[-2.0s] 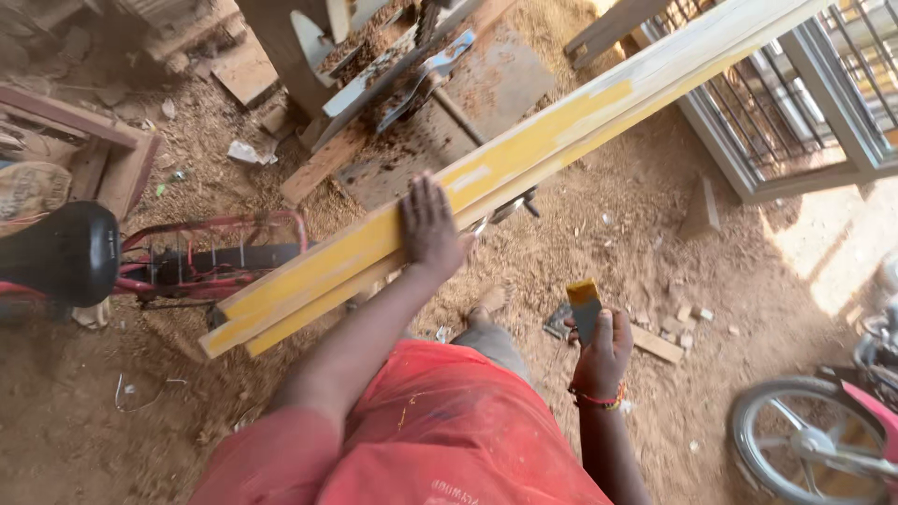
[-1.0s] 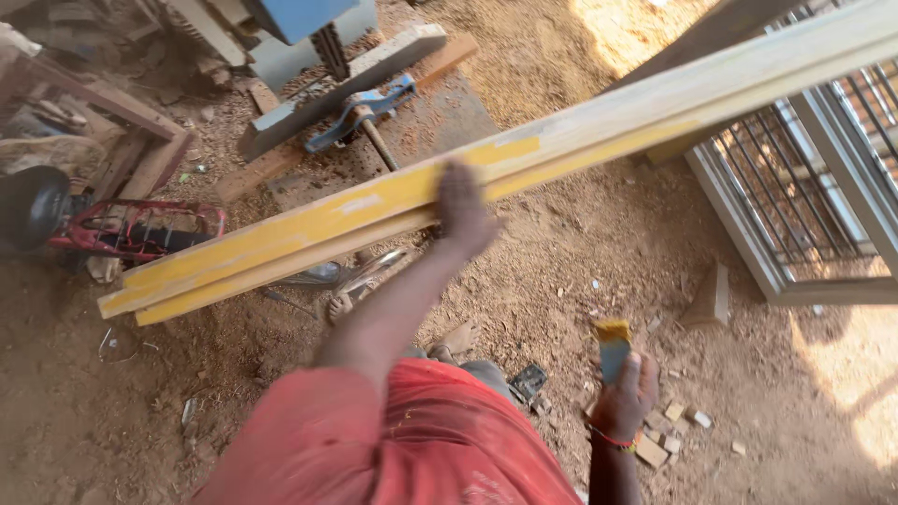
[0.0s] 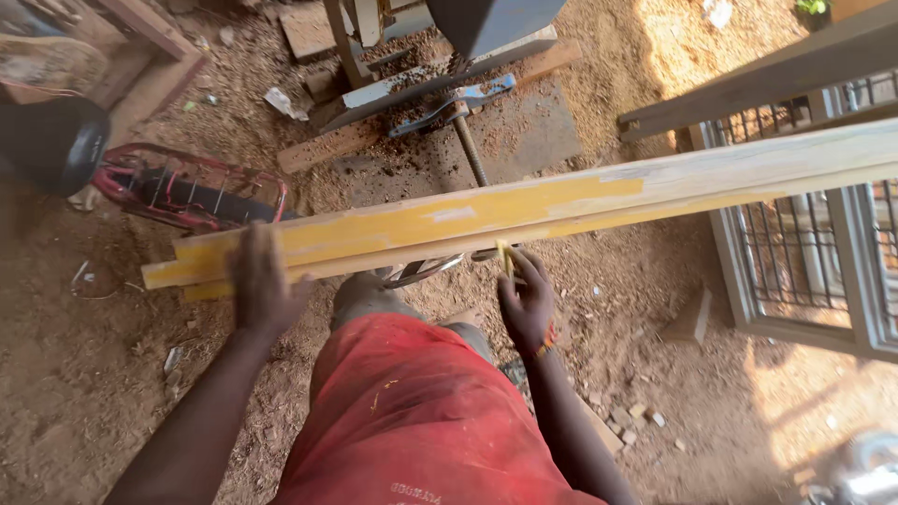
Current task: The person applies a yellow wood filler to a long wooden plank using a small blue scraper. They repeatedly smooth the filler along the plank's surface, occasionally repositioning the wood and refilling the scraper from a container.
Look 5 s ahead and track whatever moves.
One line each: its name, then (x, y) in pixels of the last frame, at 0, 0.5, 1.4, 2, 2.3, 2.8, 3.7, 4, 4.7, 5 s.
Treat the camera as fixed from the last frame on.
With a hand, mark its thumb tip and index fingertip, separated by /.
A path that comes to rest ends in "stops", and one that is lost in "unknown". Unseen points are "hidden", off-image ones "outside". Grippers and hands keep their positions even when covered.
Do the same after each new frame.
small blue scraper: (507, 264) (488, 204) (501, 207) (466, 216) (456, 217) (477, 200) (522, 277) (573, 264) (662, 223) (634, 191)
left hand: (312, 277)/(272, 228) (417, 260)/(423, 187) (417, 229)/(429, 191) (416, 235)/(426, 192) (414, 235)/(428, 191) (411, 229)/(411, 165) (426, 260)/(433, 181) (440, 262)/(446, 181) (550, 231)/(564, 168) (601, 176)/(622, 142)
right hand: (506, 277)/(511, 252) (492, 221)/(482, 202) (503, 203)/(508, 210) (463, 220)/(468, 197) (452, 228)/(456, 207) (477, 194)/(484, 206) (541, 283)/(533, 263) (597, 268)/(579, 249) (654, 238)/(667, 211) (624, 210)/(640, 181)

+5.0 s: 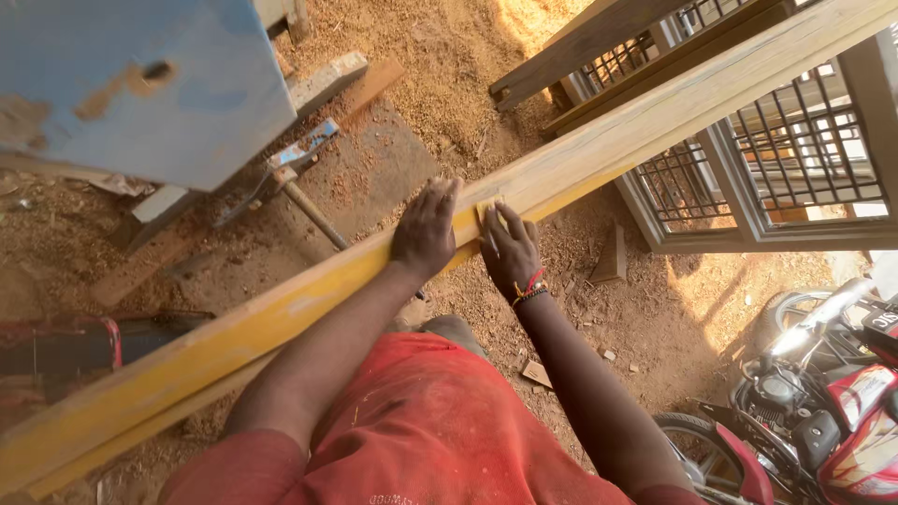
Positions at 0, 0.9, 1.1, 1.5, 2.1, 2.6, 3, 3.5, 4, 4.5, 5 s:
small blue scraper: (485, 217) (511, 200) (517, 209) (557, 176) (579, 171) (612, 142) (618, 141) (549, 170) (477, 212) (550, 218) (608, 159)
left hand: (446, 215)/(453, 176) (471, 243)/(454, 182) (471, 242)/(458, 182) (472, 241)/(466, 182) (473, 241)/(466, 184) (470, 242)/(465, 185) (466, 231)/(463, 185) (446, 210)/(445, 174) (424, 204)/(429, 166) (433, 205)/(437, 169) (504, 162)/(506, 124)
right hand: (482, 239)/(488, 207) (515, 209)/(510, 199) (531, 207)/(523, 199) (559, 189)/(554, 178) (589, 180)/(585, 159) (624, 153)/(616, 139) (623, 152)/(618, 142) (561, 189)/(551, 174) (493, 230)/(475, 221) (546, 224)/(539, 209) (620, 177)/(615, 151)

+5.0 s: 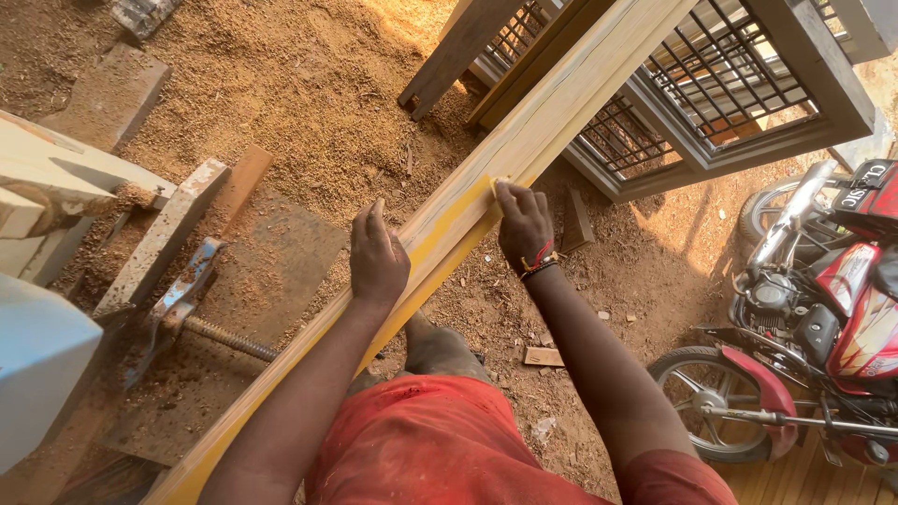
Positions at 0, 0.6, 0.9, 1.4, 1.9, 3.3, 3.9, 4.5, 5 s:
small blue scraper: (498, 189) (513, 169) (487, 200) (456, 228) (473, 211) (443, 286) (461, 329) (568, 400) (642, 444)
left hand: (390, 233)/(377, 197) (391, 234)/(377, 198) (393, 229)/(376, 199) (397, 228)/(381, 196) (396, 230)/(383, 199) (384, 234)/(376, 206) (384, 227)/(375, 206) (460, 288)/(461, 276) (602, 373)/(594, 364)
right hand: (516, 204)/(502, 180) (527, 182)/(515, 167) (503, 208)/(487, 195) (467, 245)/(461, 222) (487, 214)/(473, 202) (455, 292)/(440, 276) (459, 331)/(453, 313) (576, 402)/(569, 395) (646, 456)/(639, 443)

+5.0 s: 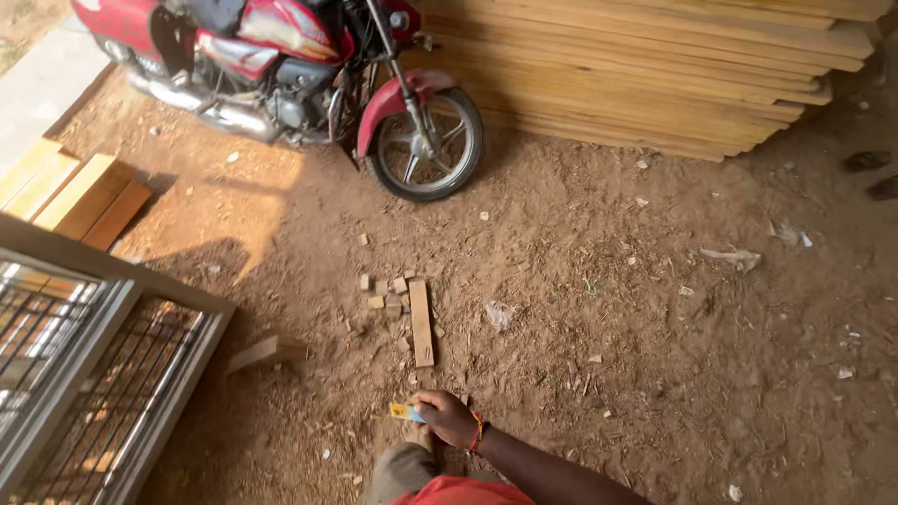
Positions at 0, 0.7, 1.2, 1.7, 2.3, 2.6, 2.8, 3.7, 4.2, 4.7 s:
small blue scraper: (408, 412) (599, 314) (631, 122) outside outside outside outside outside outside outside
left hand: (341, 476)/(339, 475) (450, 217)/(445, 208) (498, 141)/(486, 131) outside (490, 5)/outside (490, 32)/(485, 23) (491, 25)/(488, 17) (497, 32)/(496, 33) (493, 38)/(492, 43) outside
right hand: (419, 407)/(411, 409) (599, 291)/(602, 300) (630, 120)/(631, 121) outside outside outside outside outside outside outside

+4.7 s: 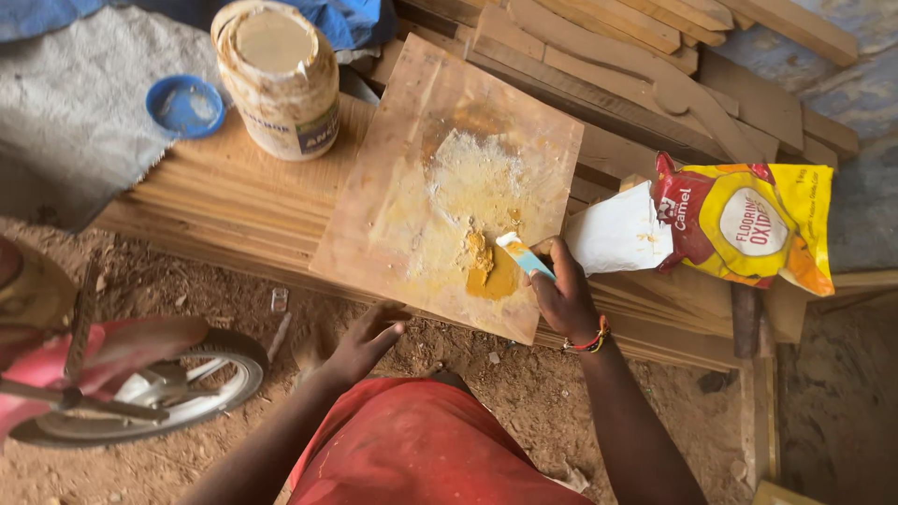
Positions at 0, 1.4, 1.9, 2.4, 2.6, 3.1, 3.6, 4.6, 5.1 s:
small blue scraper: (525, 257) (513, 299) (478, 248) (514, 296) (483, 266) (500, 286) (516, 330) outside hidden
left hand: (398, 328)/(402, 313) (445, 284)/(454, 289) (443, 283)/(457, 293) (443, 284)/(452, 294) (444, 283)/(465, 306) (435, 284)/(459, 304) (419, 287)/(442, 297) outside outside
right hand: (529, 268)/(527, 251) (509, 295)/(504, 277) (497, 289)/(488, 269) (515, 300)/(509, 281) (501, 293)/(492, 274) (508, 296)/(505, 289) (527, 353)/(517, 333) outside outside

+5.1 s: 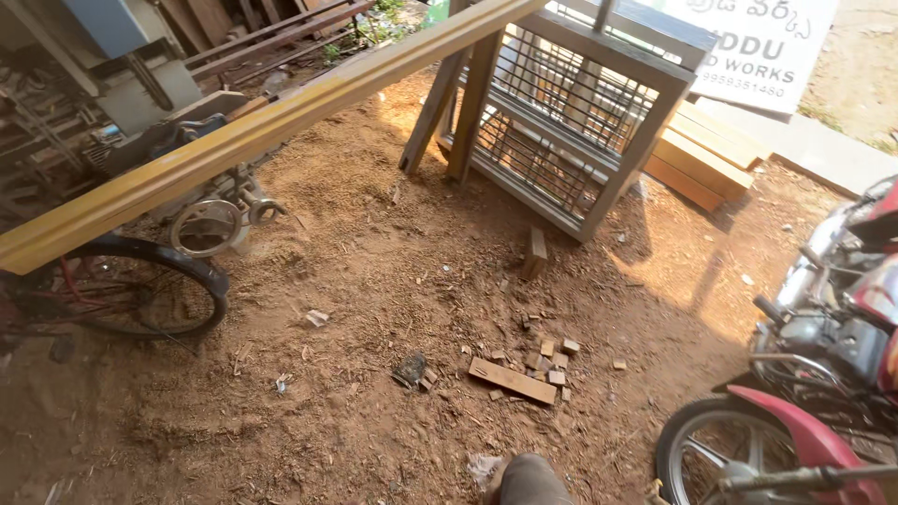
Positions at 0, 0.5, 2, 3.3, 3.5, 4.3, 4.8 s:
small blue scraper: hidden hidden (381, 98) (357, 66) (346, 74) (318, 63) (335, 57)
left hand: (387, 478)/(384, 466) (383, 335)/(378, 333) (309, 98)/(298, 81) (332, 68)/(332, 67) (312, 85)/(312, 90) (316, 83)/(319, 76) (316, 78)/(319, 67)
right hand: (604, 461)/(594, 457) (524, 285)/(523, 287) (386, 95)/(381, 95) (360, 59)/(362, 67) (349, 69)/(350, 73) (315, 68)/(315, 65) (335, 60)/(335, 58)

